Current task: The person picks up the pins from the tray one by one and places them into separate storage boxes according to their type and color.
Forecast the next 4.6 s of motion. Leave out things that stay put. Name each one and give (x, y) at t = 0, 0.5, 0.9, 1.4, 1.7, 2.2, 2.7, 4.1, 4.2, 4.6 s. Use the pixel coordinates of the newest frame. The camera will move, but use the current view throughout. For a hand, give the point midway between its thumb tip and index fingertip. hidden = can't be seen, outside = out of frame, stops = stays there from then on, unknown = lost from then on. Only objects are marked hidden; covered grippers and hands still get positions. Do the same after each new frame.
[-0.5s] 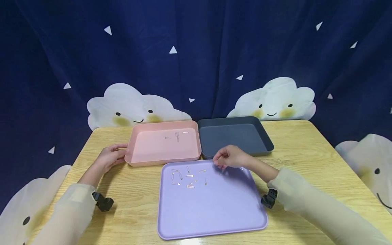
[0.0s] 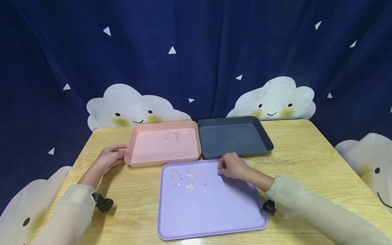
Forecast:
silver safety pin: (219, 172) (215, 172) (213, 170) (212, 173) (214, 178) (213, 179) (205, 172) (175, 142) (173, 141) (166, 142)
right hand: (221, 171) (216, 172) (214, 172) (216, 175) (216, 177) (215, 179) (207, 173) (178, 143) (176, 142) (170, 139)

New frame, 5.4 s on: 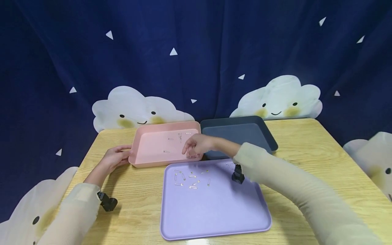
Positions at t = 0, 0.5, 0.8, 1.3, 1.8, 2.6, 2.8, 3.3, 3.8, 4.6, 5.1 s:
silver safety pin: (228, 164) (228, 164) (228, 164) (228, 164) (232, 167) (225, 173) (222, 177) (220, 178) (216, 172) (200, 153) (190, 141)
right hand: (189, 155) (217, 167) (229, 169) (235, 170) (237, 169) (227, 174) (225, 177) (222, 177) (217, 171) (202, 153) (192, 142)

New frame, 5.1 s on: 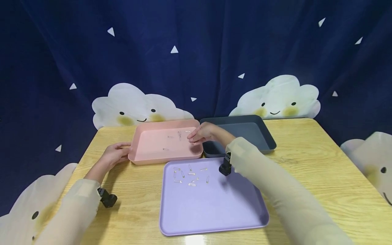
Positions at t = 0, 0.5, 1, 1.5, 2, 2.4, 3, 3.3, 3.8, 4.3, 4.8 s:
silver safety pin: hidden hidden hidden hidden (228, 162) (227, 164) (225, 168) (226, 175) (226, 173) (225, 175) (219, 176)
right hand: (191, 140) (188, 134) (189, 131) (191, 134) (212, 145) (223, 158) (226, 169) (227, 175) (228, 174) (229, 174) (223, 176)

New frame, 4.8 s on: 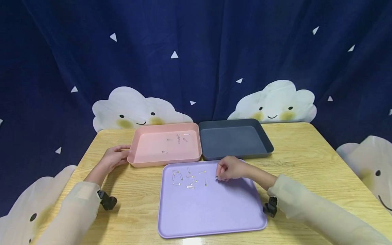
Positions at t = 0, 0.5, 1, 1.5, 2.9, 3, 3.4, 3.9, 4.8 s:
silver safety pin: (217, 178) (211, 177) (203, 173) (197, 167) (177, 142) (176, 141) (173, 147) stops
right hand: (221, 178) (214, 178) (207, 174) (199, 166) (180, 143) (178, 142) (175, 146) (174, 140) (185, 148)

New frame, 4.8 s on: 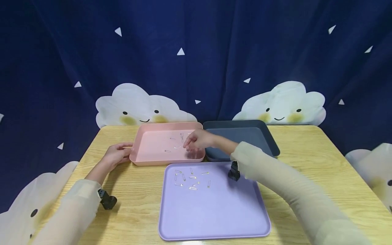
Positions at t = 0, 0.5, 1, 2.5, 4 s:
silver safety pin: hidden (244, 173) hidden (239, 175) (227, 179)
right hand: (188, 148) (211, 160) (231, 174) (241, 176) (230, 180)

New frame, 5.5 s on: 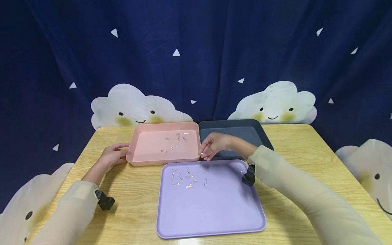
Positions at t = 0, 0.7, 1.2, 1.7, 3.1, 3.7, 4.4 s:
silver safety pin: (202, 154) (191, 146) (185, 142) (184, 141) (186, 145) stops
right hand: (204, 156) (194, 147) (188, 144) (186, 140) (226, 156) (240, 167) (238, 171)

